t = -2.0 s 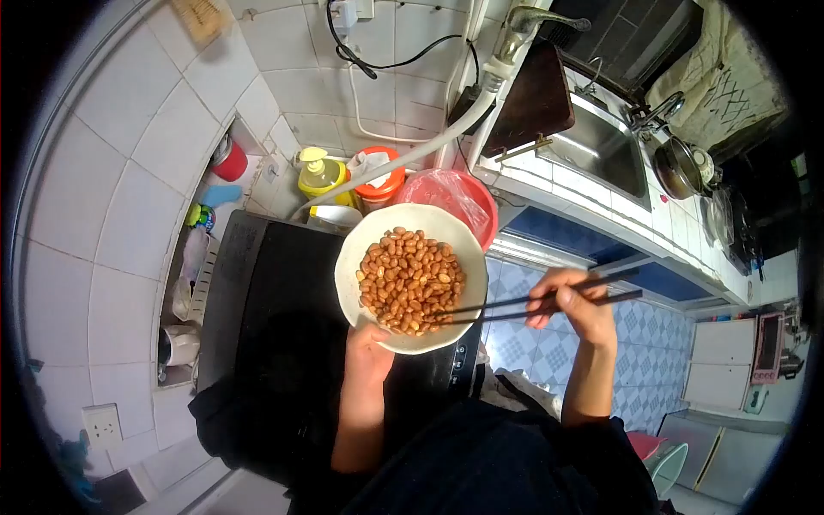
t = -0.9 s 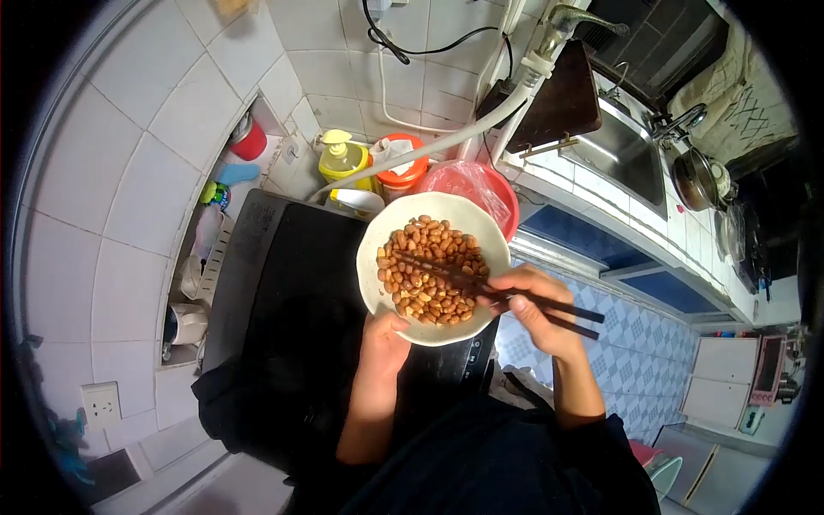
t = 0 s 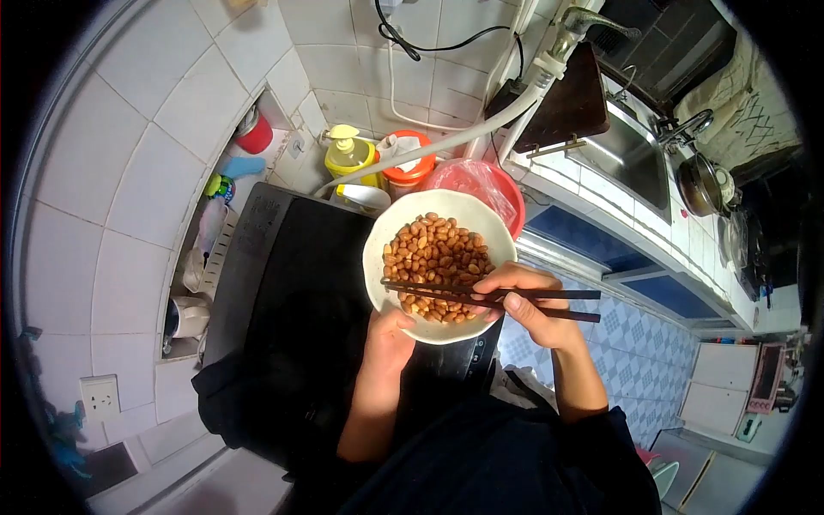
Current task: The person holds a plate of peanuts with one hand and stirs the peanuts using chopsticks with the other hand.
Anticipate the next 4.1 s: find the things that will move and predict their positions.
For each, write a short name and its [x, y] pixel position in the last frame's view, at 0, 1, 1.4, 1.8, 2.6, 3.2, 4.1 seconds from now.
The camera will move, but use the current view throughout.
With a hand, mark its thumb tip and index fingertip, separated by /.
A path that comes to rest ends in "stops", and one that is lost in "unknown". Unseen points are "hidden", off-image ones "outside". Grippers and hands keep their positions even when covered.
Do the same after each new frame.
pair of dark chopsticks: [492, 297] [556, 224] [524, 296] [516, 302] [513, 291] [574, 226] [578, 292]
right hand: [508, 295]/[484, 289] [573, 221]/[562, 212] [541, 284]/[522, 288] [529, 289]/[512, 295] [542, 273]/[520, 278] [593, 216]/[578, 210] [580, 278]/[570, 282]

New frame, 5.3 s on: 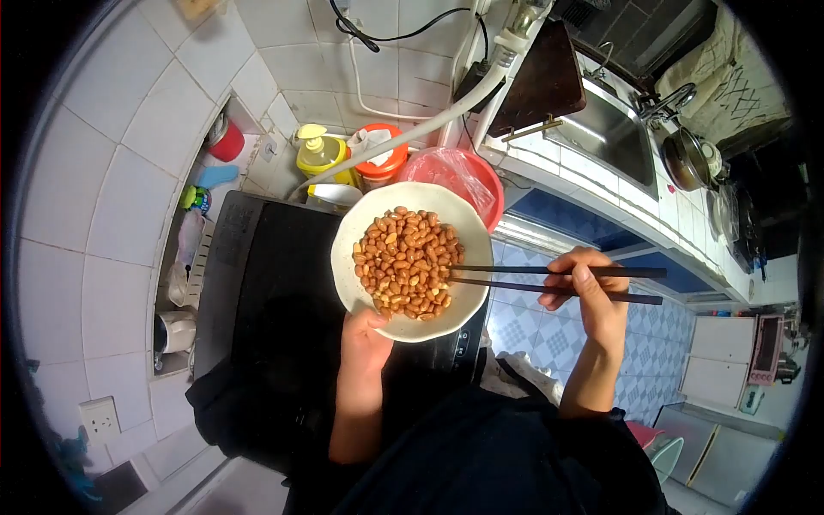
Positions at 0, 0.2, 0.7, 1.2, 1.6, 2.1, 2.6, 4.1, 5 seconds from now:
pair of dark chopsticks: [556, 281] [553, 283] [548, 279] [557, 210] [582, 236] [549, 271] [553, 263] [523, 264] [508, 268]
right hand: [581, 267]/[558, 267] [575, 268]/[553, 271] [577, 261]/[554, 265] [603, 204]/[576, 198] [599, 222]/[568, 218] [581, 265]/[553, 256] [588, 255]/[557, 249] [551, 252]/[528, 249] [534, 258]/[506, 256]

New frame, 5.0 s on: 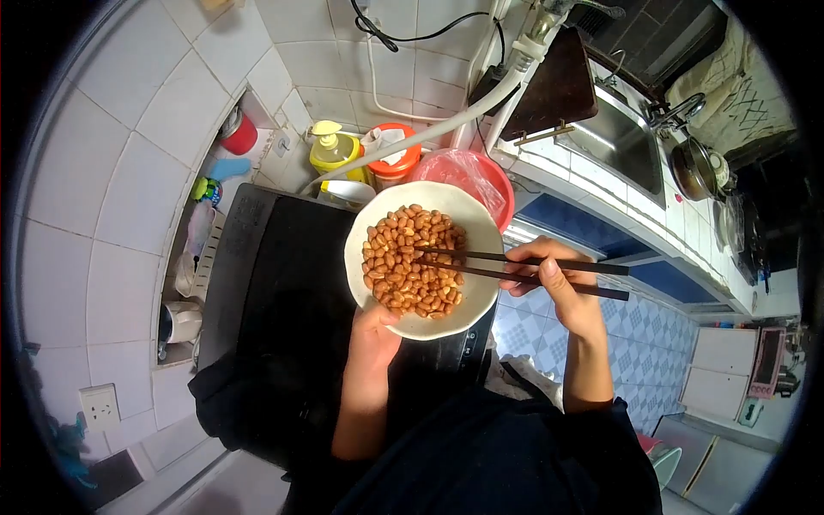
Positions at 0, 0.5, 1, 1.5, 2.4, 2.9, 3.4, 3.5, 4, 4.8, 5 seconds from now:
pair of dark chopsticks: [521, 268] [523, 267] [566, 252] [561, 230] [558, 213] [496, 267] [509, 265] [505, 267] [502, 268] [517, 290] [514, 283]
right hand: [547, 259]/[519, 256] [551, 258]/[522, 254] [614, 244]/[570, 234] [595, 216]/[557, 205] [598, 211]/[570, 199] [537, 254]/[499, 252] [554, 258]/[516, 251] [549, 259]/[512, 252] [544, 264]/[507, 255] [558, 286]/[515, 286] [550, 273]/[515, 273]

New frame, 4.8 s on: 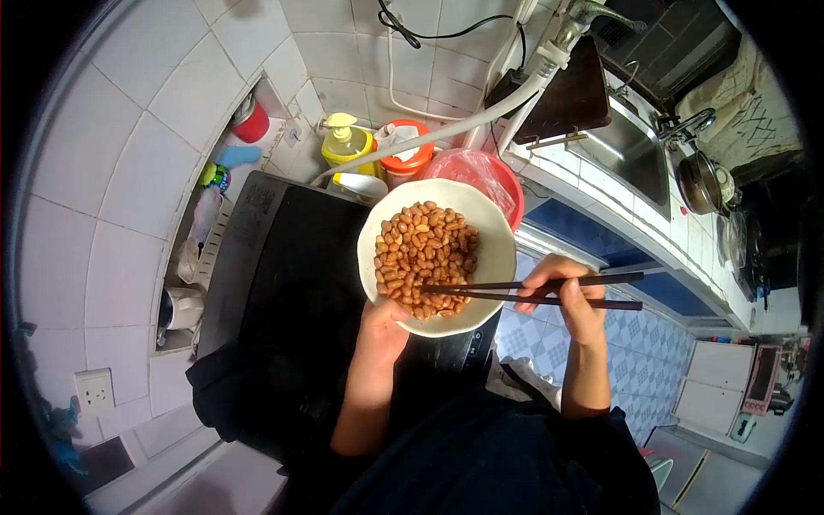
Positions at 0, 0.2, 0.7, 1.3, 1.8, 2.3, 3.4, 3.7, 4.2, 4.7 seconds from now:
pair of dark chopsticks: [532, 291] [528, 283] [521, 276] [563, 249] [523, 272] [514, 269] [519, 259] [513, 260] [535, 250] [583, 239]
right hand: [572, 289]/[529, 286] [565, 276]/[529, 274] [557, 275]/[521, 266] [627, 257]/[585, 241] [558, 273]/[520, 264] [543, 265]/[509, 259] [561, 247]/[526, 245] [558, 247]/[521, 246] [595, 245]/[553, 239] [627, 229]/[591, 219]

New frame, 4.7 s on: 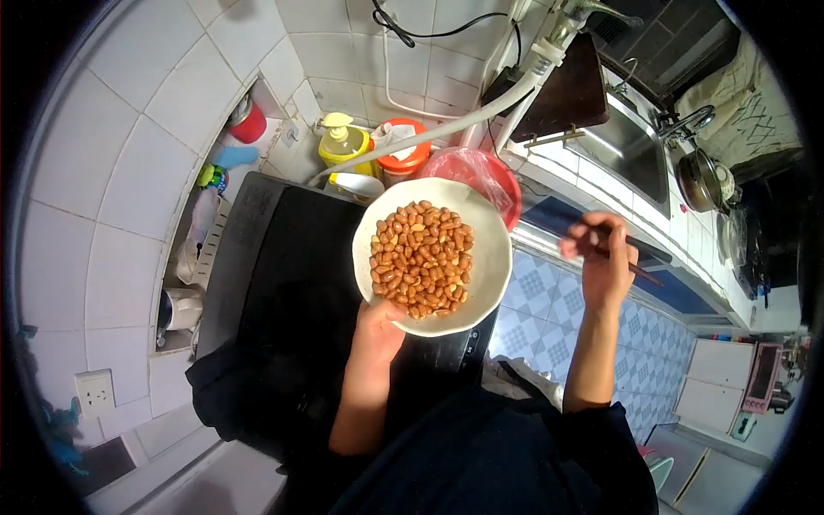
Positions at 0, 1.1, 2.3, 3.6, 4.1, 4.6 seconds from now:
pair of dark chopsticks: [579, 238] [546, 251] [545, 252] [566, 220] [541, 282] [536, 266]
right hand: [623, 228]/[587, 218] [591, 242]/[556, 238] [582, 240]/[550, 236] [598, 215]/[577, 205] [543, 259]/[530, 269] [580, 254]/[555, 256]

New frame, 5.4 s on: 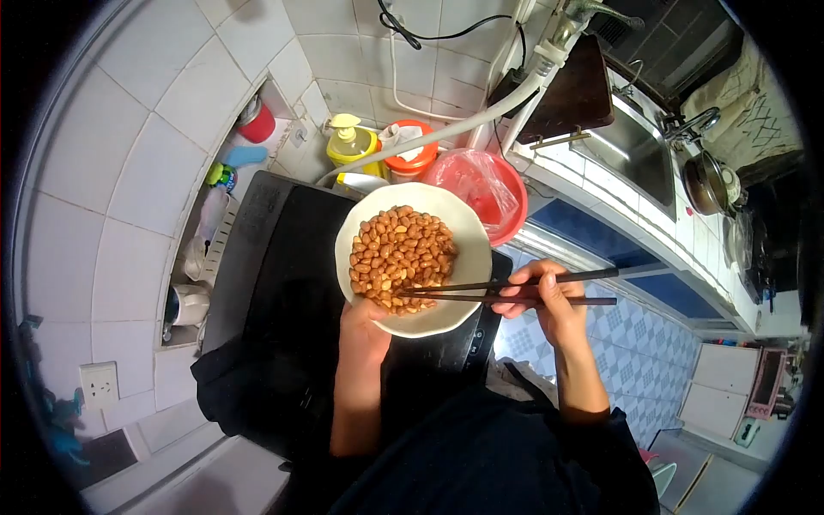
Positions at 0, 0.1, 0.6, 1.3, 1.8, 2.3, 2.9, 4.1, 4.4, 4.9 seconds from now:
cream plate of peanuts: [413, 259] [411, 262] [402, 273] stops
pair of dark chopsticks: [510, 291] [507, 289] [551, 218] [524, 262] [488, 266] [468, 226] [518, 249] [479, 274] [482, 273] [536, 227]
left hand: [377, 308]/[381, 262] [373, 311]/[378, 268] [365, 322]/[361, 279] [315, 279]/[323, 260] stops
right hand: [550, 273]/[517, 280] [548, 268]/[514, 277] [567, 211]/[551, 205] [546, 260]/[528, 243] [524, 250]/[500, 245] [473, 208]/[460, 214] [533, 230]/[521, 232] [510, 258]/[489, 256] [512, 255]/[492, 254] [594, 225]/[564, 217]

